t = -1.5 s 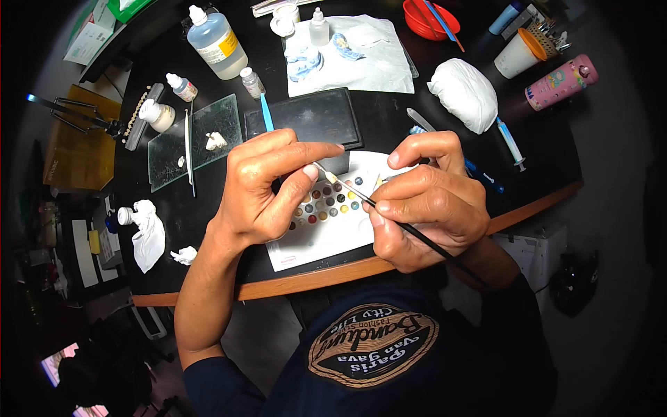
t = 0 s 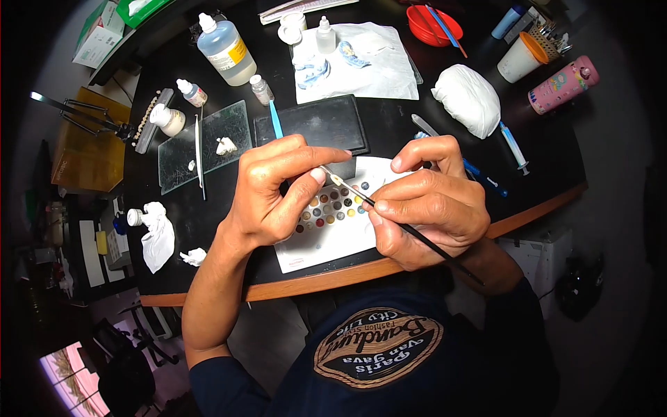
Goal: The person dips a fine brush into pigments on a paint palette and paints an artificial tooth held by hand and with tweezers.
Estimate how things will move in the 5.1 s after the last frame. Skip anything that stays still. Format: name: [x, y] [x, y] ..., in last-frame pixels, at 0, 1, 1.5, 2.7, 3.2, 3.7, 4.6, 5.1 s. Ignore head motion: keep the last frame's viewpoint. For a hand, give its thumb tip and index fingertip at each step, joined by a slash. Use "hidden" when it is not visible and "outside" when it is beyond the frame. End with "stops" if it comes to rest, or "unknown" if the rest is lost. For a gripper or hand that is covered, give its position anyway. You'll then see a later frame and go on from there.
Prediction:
fine black paintbrush: [412, 231] [414, 233] [412, 233] [414, 233] [413, 234] [413, 235] [426, 190] [407, 216]
artificial tooth: [337, 180] [334, 179] [331, 179] [333, 179] [337, 182] [338, 182] [319, 158] [331, 168]
metal tweezers: [325, 170] [324, 169] [323, 169] [323, 169] [327, 172] [327, 172] [307, 154] [317, 162]
left hand: [316, 179]/[339, 154] [314, 177]/[339, 153] [317, 177]/[337, 152] [314, 178]/[338, 151] [318, 179]/[339, 155] [320, 176]/[340, 158] [304, 168]/[333, 137] [311, 175]/[336, 144]
right hand: [378, 214]/[383, 211] [385, 216]/[385, 214] [380, 214]/[384, 213] [387, 217]/[388, 214] [382, 211]/[385, 213] [386, 218]/[386, 218] [371, 178]/[379, 171] [371, 199]/[377, 200]

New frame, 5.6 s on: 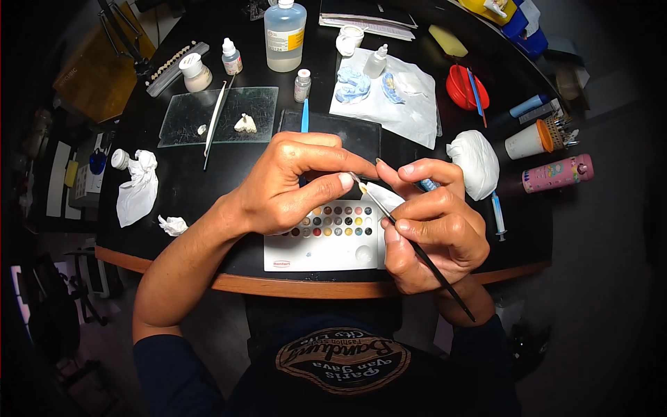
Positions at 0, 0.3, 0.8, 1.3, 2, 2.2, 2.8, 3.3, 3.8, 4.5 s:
fine black paintbrush: [418, 250] [419, 250] [419, 252] [422, 252] [423, 250] [426, 253] [432, 248] [421, 253] [420, 253] [448, 247]
right hand: [389, 225]/[399, 227] [392, 225]/[401, 226] [393, 228]/[401, 230] [400, 230]/[407, 232] [393, 223]/[400, 223] [399, 227]/[404, 226] [404, 227]/[409, 219] [397, 226]/[400, 225] [396, 231]/[400, 228] [426, 230]/[436, 229]

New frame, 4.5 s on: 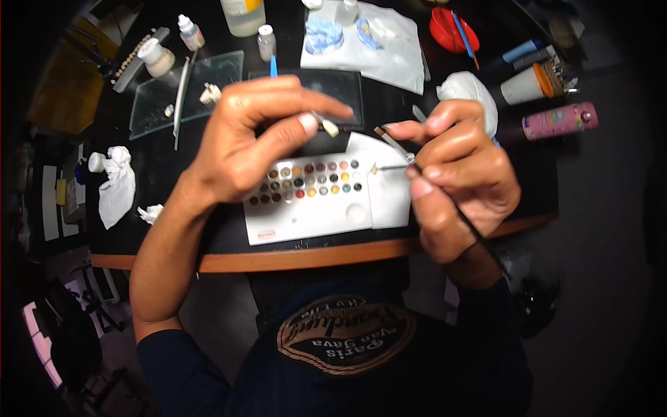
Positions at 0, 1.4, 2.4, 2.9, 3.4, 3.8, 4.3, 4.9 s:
fine black paintbrush: [448, 197] [426, 236] [418, 213] [421, 216] [423, 216] [424, 215] [419, 212] [418, 212]
artificial tooth: [330, 128] [333, 126] [340, 150] stops
metal tweezers: [318, 118] [320, 117] [330, 138] stops
left hand: [308, 128]/[336, 113] [310, 126]/[334, 111] [317, 146]/[340, 128] [316, 147]/[343, 128] [319, 148]/[342, 130] [320, 148]/[343, 130] stops
right hand: [419, 179]/[431, 176] [394, 226]/[405, 223] [382, 183]/[388, 183] [386, 186]/[391, 187] [387, 187]/[394, 185] [388, 187]/[394, 184] [382, 184]/[391, 183] [380, 185]/[389, 184]

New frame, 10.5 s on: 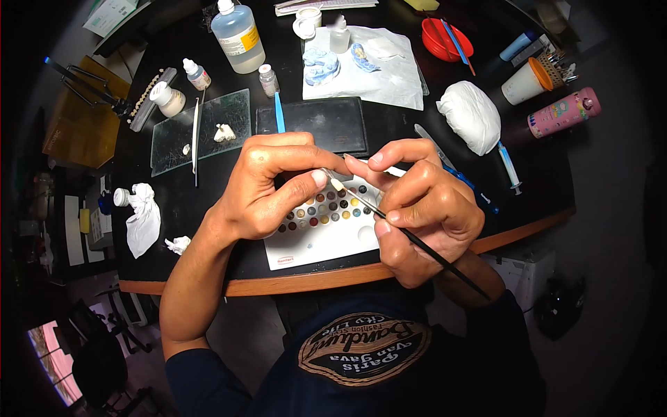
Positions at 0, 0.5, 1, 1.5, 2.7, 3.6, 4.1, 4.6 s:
artificial tooth: [337, 185] [339, 192] [343, 196] [343, 195] [347, 200] stops
metal tweezers: [327, 174] [329, 179] [333, 183] [334, 183] [335, 189] stops
left hand: [322, 184]/[343, 168] [322, 189]/[345, 166] [321, 189]/[342, 166] [321, 190]/[339, 167] [320, 198]/[346, 168] [317, 209]/[348, 172] [317, 202]/[352, 177] [318, 201]/[352, 176]
right hand: [384, 216]/[394, 219] [394, 222]/[405, 224] [392, 220]/[398, 225] [387, 217]/[395, 223] [394, 221]/[407, 226] [386, 223]/[405, 232] [385, 223]/[410, 234] [384, 222]/[410, 234]

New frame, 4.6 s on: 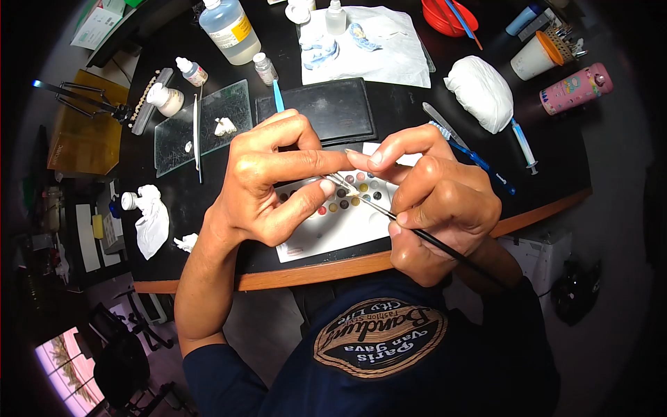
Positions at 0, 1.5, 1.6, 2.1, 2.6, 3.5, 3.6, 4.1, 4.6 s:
fine black paintbrush: [431, 240] [436, 234] [437, 235] [421, 237] [419, 237] [439, 227] stops
right hand: [392, 210]/[421, 222] [398, 208]/[414, 212] [399, 207]/[415, 214] [390, 210]/[417, 218] [390, 211]/[418, 220] [402, 205]/[414, 207] [402, 205]/[413, 207] [403, 204]/[414, 209] [404, 207]/[417, 213]

